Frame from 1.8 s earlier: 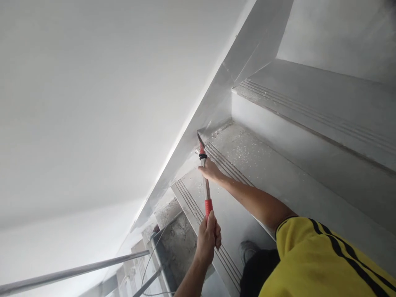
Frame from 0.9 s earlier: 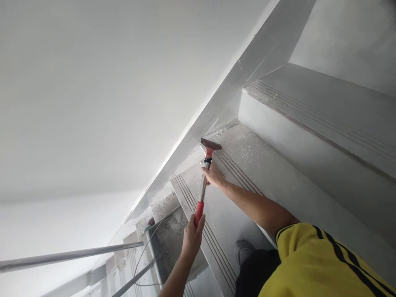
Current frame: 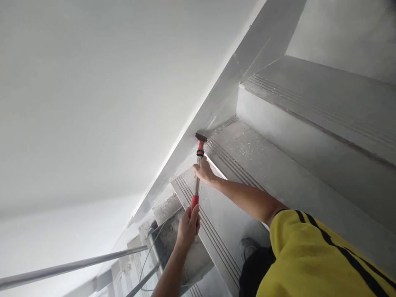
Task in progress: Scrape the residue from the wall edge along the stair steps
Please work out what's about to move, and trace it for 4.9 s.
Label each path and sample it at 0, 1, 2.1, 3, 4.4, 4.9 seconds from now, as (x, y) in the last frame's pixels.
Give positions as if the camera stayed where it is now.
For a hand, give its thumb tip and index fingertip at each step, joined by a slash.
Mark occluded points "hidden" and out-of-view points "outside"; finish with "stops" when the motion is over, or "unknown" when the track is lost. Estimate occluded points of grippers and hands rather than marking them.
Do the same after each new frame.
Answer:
red-handled scraper: (197, 181) (220, 172) (211, 169) (208, 177) (200, 180) (210, 174)
left hand: (199, 203)/(200, 212) (216, 194)/(226, 207) (206, 183)/(210, 194) (204, 195)/(211, 209) (194, 199)/(197, 214) (203, 180)/(211, 191)

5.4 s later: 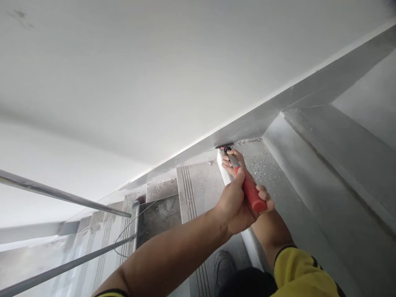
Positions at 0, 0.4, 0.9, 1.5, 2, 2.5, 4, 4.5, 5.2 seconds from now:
red-handled scraper: (238, 171) (237, 176) (226, 177) (273, 167) (275, 168) (281, 167) (280, 164) (277, 159) (253, 170)
left hand: (240, 172)/(260, 186) (234, 175)/(252, 189) (223, 182)/(233, 196) (275, 169)/(299, 180) (280, 169)/(302, 181) (288, 168)/(307, 182) (288, 167)/(301, 178) (291, 167)/(305, 178) (273, 193)/(267, 199)

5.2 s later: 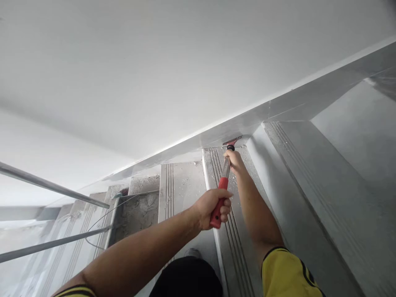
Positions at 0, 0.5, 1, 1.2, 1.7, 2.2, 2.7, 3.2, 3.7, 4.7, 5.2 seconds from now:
red-handled scraper: (225, 176) (206, 183) (183, 190) (173, 190) (172, 190) (170, 189) (171, 192) (171, 191) (171, 191) (175, 188) (172, 193)
left hand: (234, 200)/(227, 204) (215, 206)/(204, 209) (185, 208)/(171, 220) (167, 196)/(166, 212) (167, 195)/(166, 208) (162, 194)/(161, 209) (162, 195)/(163, 208) (163, 195)/(160, 210) (161, 195)/(159, 209) (165, 193)/(164, 207) (165, 198)/(165, 211)
right hand: (225, 154)/(229, 154) (211, 159)/(216, 159) (191, 165)/(193, 164) (183, 168)/(186, 167) (183, 167)/(183, 168) (181, 167)/(182, 168) (182, 169)/(184, 169) (182, 169)/(184, 170) (184, 169)/(186, 169) (186, 170)/(192, 168) (182, 174)/(187, 171)

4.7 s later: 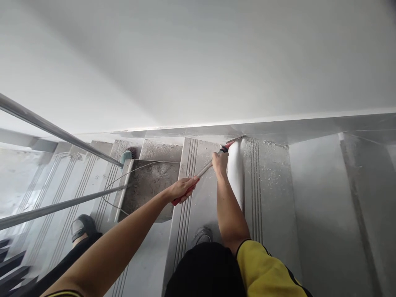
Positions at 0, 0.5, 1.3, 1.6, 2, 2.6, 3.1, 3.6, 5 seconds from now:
red-handled scraper: (202, 172) (197, 175) (218, 180) (220, 181) (219, 175) (216, 178) (225, 182) (224, 183) (219, 175)
left hand: (197, 177)/(191, 189) (194, 180)/(190, 192) (227, 194)/(221, 199) (229, 193)/(222, 198) (227, 192)/(222, 194) (222, 191)/(219, 193) (231, 192)/(229, 197) (231, 192)/(228, 195) (226, 187)/(224, 188)
right hand: (214, 154)/(220, 153) (208, 156)/(213, 154) (220, 153)/(222, 157) (219, 153)/(222, 157) (218, 156)/(220, 159) (214, 162)/(216, 164) (220, 161)/(219, 160) (220, 169)/(222, 169) (217, 161)/(220, 162)

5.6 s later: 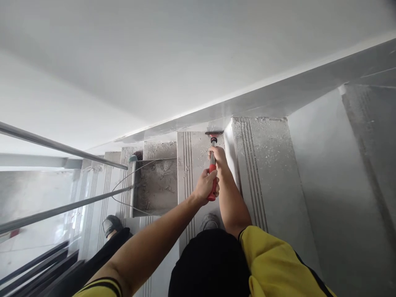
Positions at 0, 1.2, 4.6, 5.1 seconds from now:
red-handled scraper: (213, 163) (197, 161) (178, 166) (192, 169)
left hand: (218, 172)/(215, 174) (189, 173)/(187, 180) (169, 184)/(167, 195) (194, 202)/(197, 195)

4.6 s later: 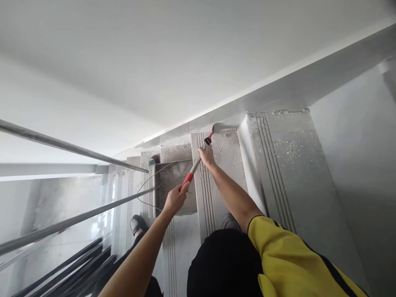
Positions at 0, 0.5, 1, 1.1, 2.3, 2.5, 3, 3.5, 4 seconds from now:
red-handled scraper: (195, 166) (211, 168) (214, 164) (217, 162) (216, 169) (216, 170) (218, 172) (212, 172) (201, 172)
left hand: (188, 183)/(187, 194) (218, 201)/(218, 194) (230, 190)/(227, 187) (228, 192)/(226, 186) (226, 203)/(224, 191) (227, 205)/(225, 193) (228, 206)/(226, 193) (223, 204)/(222, 191) (208, 205)/(208, 191)

